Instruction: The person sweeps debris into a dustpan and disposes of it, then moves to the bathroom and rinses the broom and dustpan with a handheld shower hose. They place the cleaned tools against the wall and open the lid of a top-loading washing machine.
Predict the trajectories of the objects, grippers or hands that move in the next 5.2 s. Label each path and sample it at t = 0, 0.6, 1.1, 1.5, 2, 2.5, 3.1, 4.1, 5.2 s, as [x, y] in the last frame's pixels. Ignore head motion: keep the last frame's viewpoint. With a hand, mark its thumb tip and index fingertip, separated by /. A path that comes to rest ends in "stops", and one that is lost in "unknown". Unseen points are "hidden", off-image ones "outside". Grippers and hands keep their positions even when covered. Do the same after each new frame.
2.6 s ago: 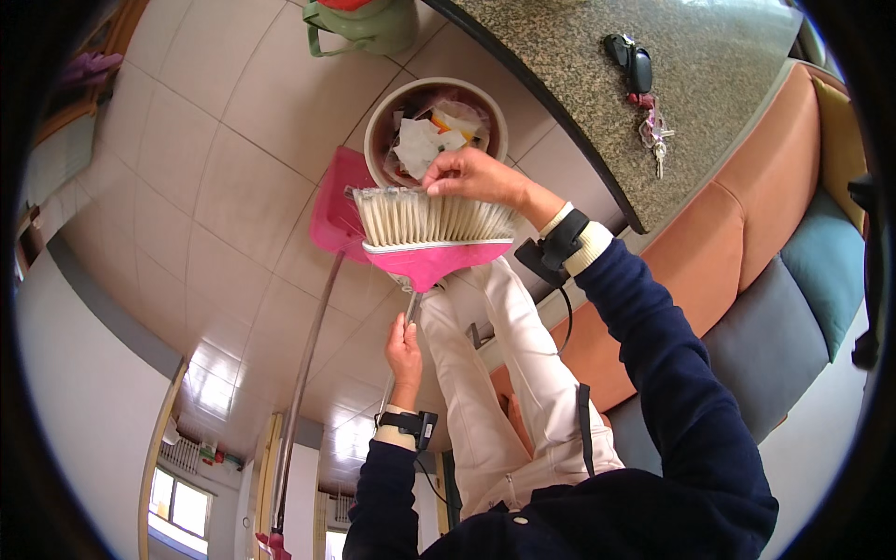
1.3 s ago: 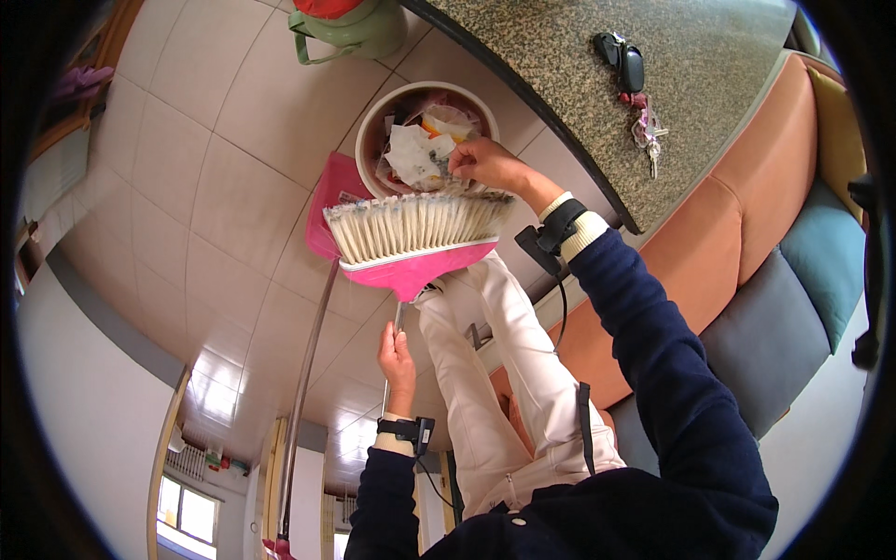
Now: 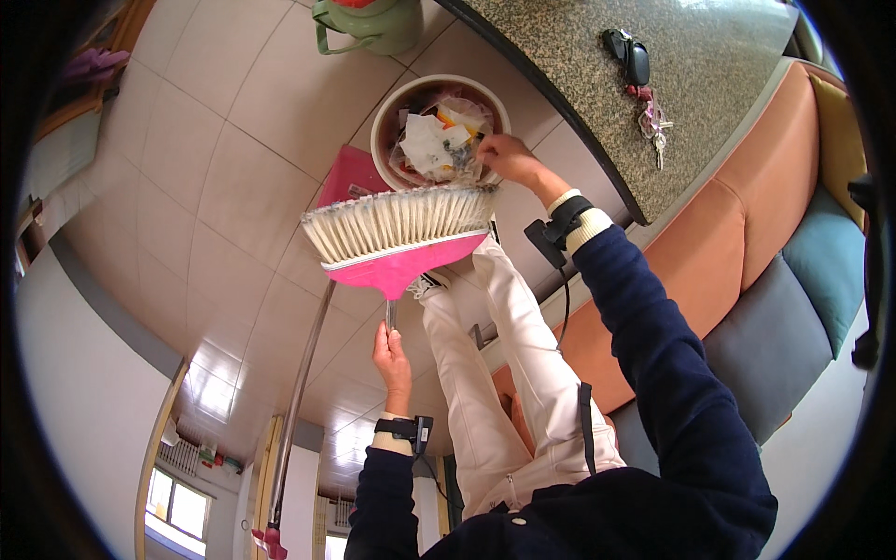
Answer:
pink broom with metal handle: [396, 266] [387, 261] [384, 258] [378, 255] [413, 277] [387, 285] [366, 283] [367, 275] [348, 258]
left hand: [395, 331]/[389, 321] [387, 327]/[389, 318] [378, 323]/[393, 320] [382, 323]/[401, 324] [397, 337]/[415, 344] [384, 349]/[404, 354] [371, 351]/[393, 354] [373, 340]/[394, 348] [366, 328]/[388, 332]
right hand: [479, 160]/[479, 157] [462, 171]/[461, 173] [476, 151]/[471, 145] [443, 168]/[431, 140] [444, 174]/[435, 172] [470, 163]/[466, 147] [462, 163]/[473, 160] [427, 208]/[425, 196] [484, 179]/[462, 191]

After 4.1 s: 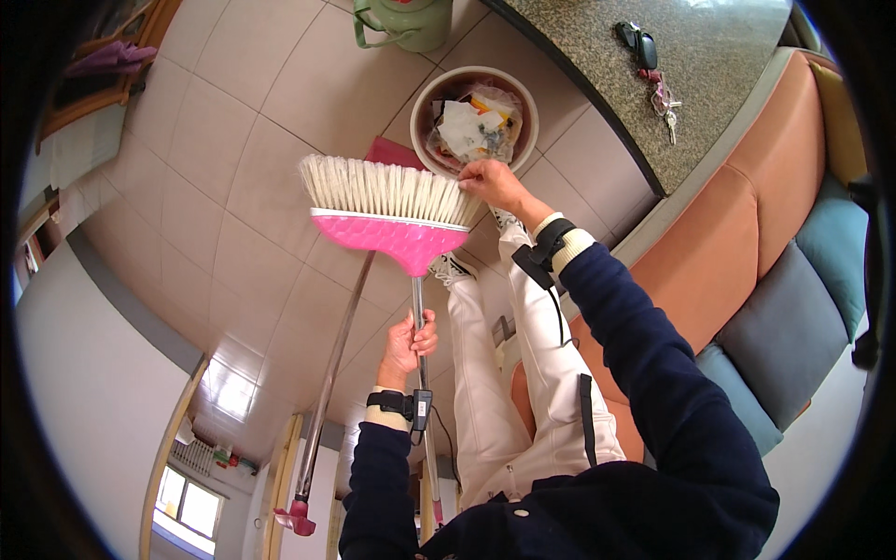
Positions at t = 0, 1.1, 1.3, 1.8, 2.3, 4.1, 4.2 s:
pink broom with metal handle: [406, 246] [391, 224] [377, 204] [358, 229] [377, 271] [128, 340] [114, 337]
pink long-handled dustpan: [392, 154] [392, 154] [392, 154] [392, 154] [392, 154] [236, 339] [214, 343]
left hand: [409, 310]/[429, 318] [404, 293]/[426, 298] [391, 275]/[416, 282] [359, 267]/[393, 254] [432, 513]/[422, 483] [217, 522]/[212, 513] [204, 519]/[199, 510]
right hand: [465, 185]/[462, 176] [517, 157]/[497, 167] [488, 211]/[476, 222] [424, 376]/[421, 363] [387, 304]/[382, 301] [123, 340]/[123, 343] [112, 337]/[111, 342]

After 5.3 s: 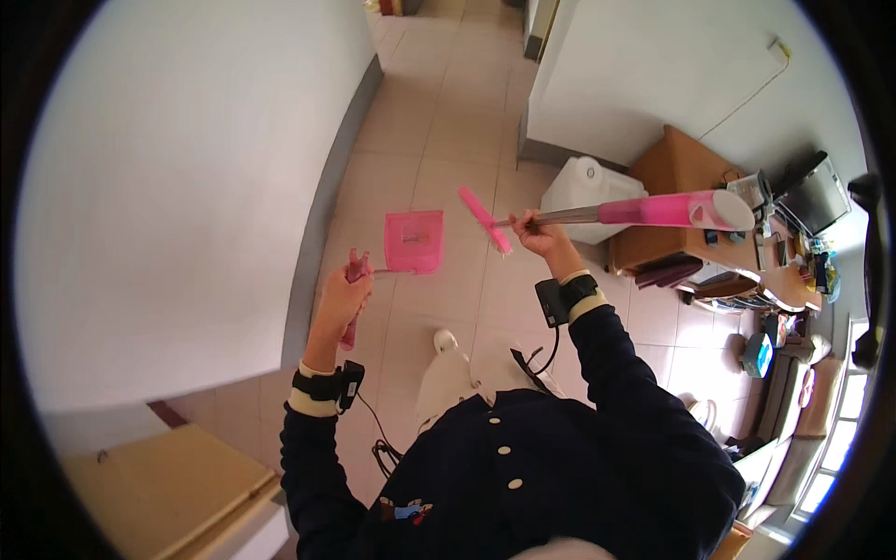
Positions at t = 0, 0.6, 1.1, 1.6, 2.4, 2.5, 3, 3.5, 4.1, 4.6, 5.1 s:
pink broom with metal handle: [567, 217] [533, 80] [532, 55] [561, 27] [630, 23] [643, 30] [688, 43] [720, 57] [737, 69] [744, 61] [732, 49]
pink long-handled dustpan: [413, 244] [429, 113] [458, 54] [524, 23] [610, 25] [619, 28] [655, 40] [684, 49] [701, 55] [704, 48] [699, 43]
left hand: [370, 275]/[373, 274] [380, 76]/[381, 78] [423, 11]/[424, 14] outside outside outside outside [690, 9]/[690, 10] [712, 19]/[711, 21] stops
right hand: [529, 213]/[528, 211] [503, 77]/[505, 78] [517, 44]/[516, 45] [556, 18]/[555, 19] [634, 18]/[632, 16] [644, 24]/[641, 23] [684, 37]/[680, 34] [715, 51]/[713, 50] [729, 61]/[728, 61] [730, 52]/[731, 51] [725, 41]/[724, 41]

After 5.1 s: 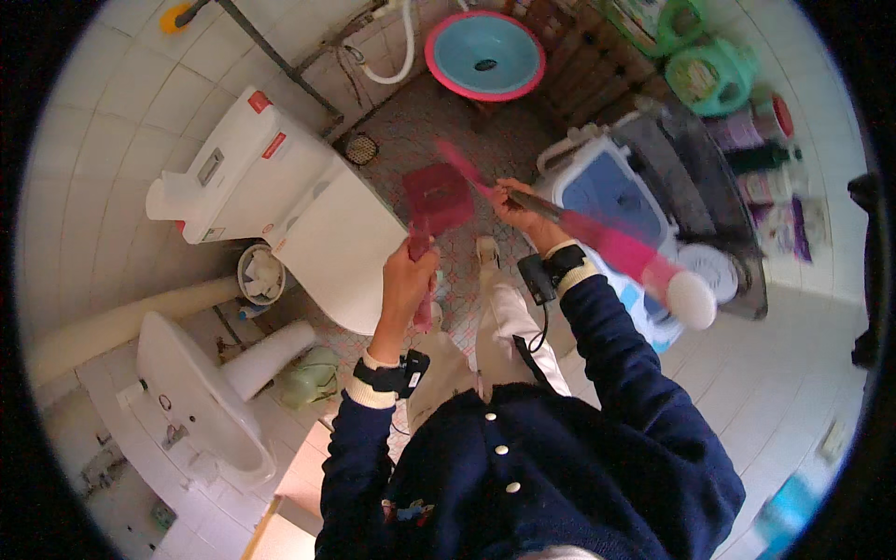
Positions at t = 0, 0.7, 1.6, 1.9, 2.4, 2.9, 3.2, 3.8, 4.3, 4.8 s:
pink broom with metal handle: [539, 207] [480, 171] [507, 41] [522, 34] [532, 30] [538, 30] [534, 32] [526, 36] [547, 44] [521, 50]
pink long-handled dustpan: [438, 199] [428, 180] [446, 158] [453, 159] [480, 153] [497, 144] [505, 145] [510, 145] [513, 147] [494, 139]
left hand: [433, 251]/[432, 244] [445, 200]/[440, 197] [519, 94]/[511, 101] [548, 85]/[545, 86] [584, 57]/[584, 56] [609, 74]/[614, 62] [632, 72]/[632, 62] [634, 84]/[630, 69] [628, 95]/[626, 79] [506, 94]/[528, 94]
right hand: [504, 177]/[502, 181] [468, 157]/[463, 166] [534, 26]/[517, 45] [527, 19]/[508, 45] [538, 18]/[525, 40] [542, 18]/[529, 40] [539, 22]/[527, 42] [523, 27]/[521, 41] [543, 38]/[545, 52] [514, 40]/[518, 53]

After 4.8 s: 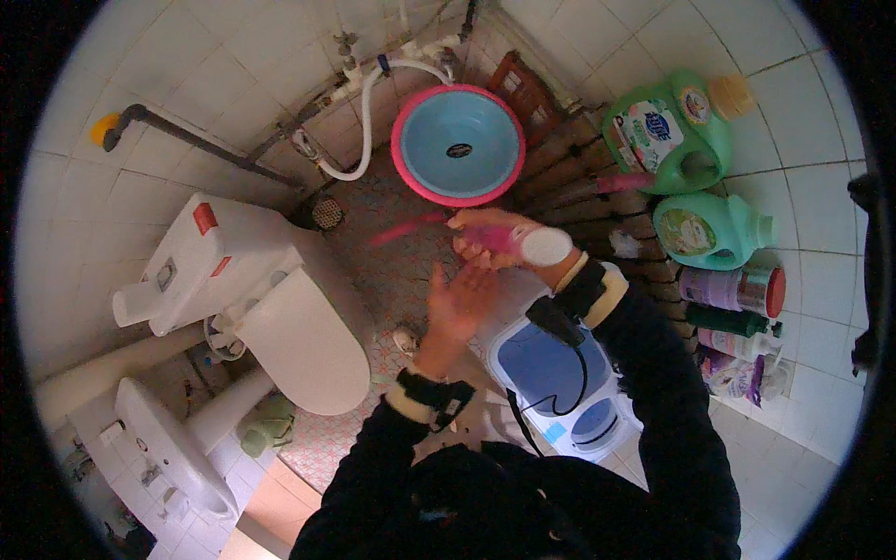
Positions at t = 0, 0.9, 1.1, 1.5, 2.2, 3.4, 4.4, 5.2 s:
pink broom with metal handle: [469, 231] [335, 297] [327, 266] [330, 244] [329, 235] [330, 248] [372, 310] [351, 319]
white hose: [367, 140] [367, 140] [367, 140] [383, 131] [359, 155] [389, 194] [411, 254] [399, 257]
left hand: [451, 261]/[477, 262] [331, 292]/[343, 292] [321, 277]/[336, 271] [320, 255]/[342, 248] [327, 238]/[337, 237] [328, 250]/[345, 246] [373, 296]/[370, 303] [360, 315]/[366, 314]
right hand: [462, 216]/[465, 234] [383, 151]/[375, 163] [402, 105]/[390, 111] [383, 76]/[380, 83] [345, 142]/[346, 149] [357, 137]/[356, 142] [390, 267]/[397, 257] [382, 263]/[392, 254]

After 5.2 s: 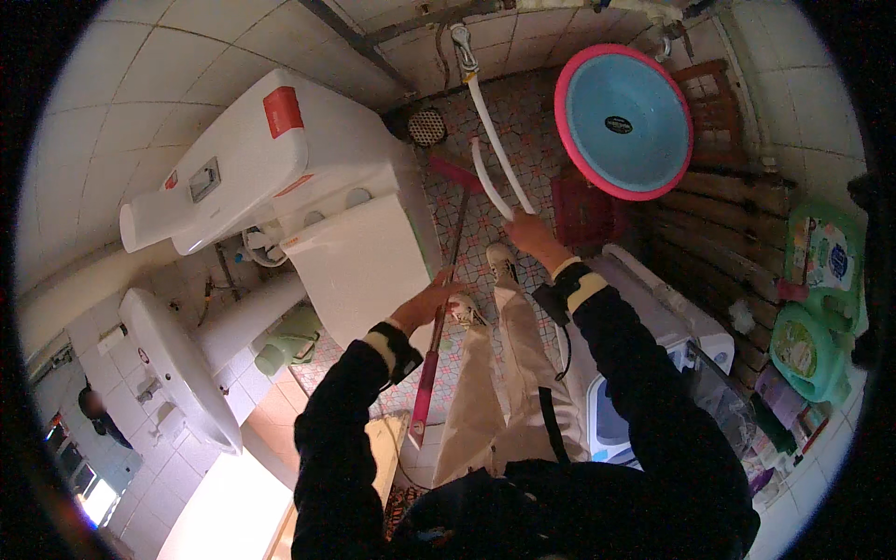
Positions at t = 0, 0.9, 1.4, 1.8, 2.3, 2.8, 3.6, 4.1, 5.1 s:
pink broom with metal handle: [447, 280] [471, 276] [472, 290] [467, 303] [466, 312] [467, 315] [468, 310] stops
white hose: [518, 217] [524, 262] [520, 277] [502, 299] [491, 292] stops
chrome faucet lever: [463, 43] [463, 43] [476, 44] [482, 54] stops
left hand: [462, 282]/[464, 276] [485, 230]/[485, 242] [487, 251]/[488, 261] [485, 292]/[483, 287] [486, 288]/[485, 292] [487, 288]/[486, 294] [484, 281]/[487, 298] [477, 272]/[488, 290] [478, 270]/[491, 292]
right hand: [505, 224]/[516, 215] [464, 80]/[491, 48] [489, 65]/[491, 43] [476, 135]/[469, 140] [471, 151]/[465, 156] [462, 159]/[459, 163] [460, 167]/[457, 173] [466, 179]/[464, 179] [456, 172]/[455, 176]

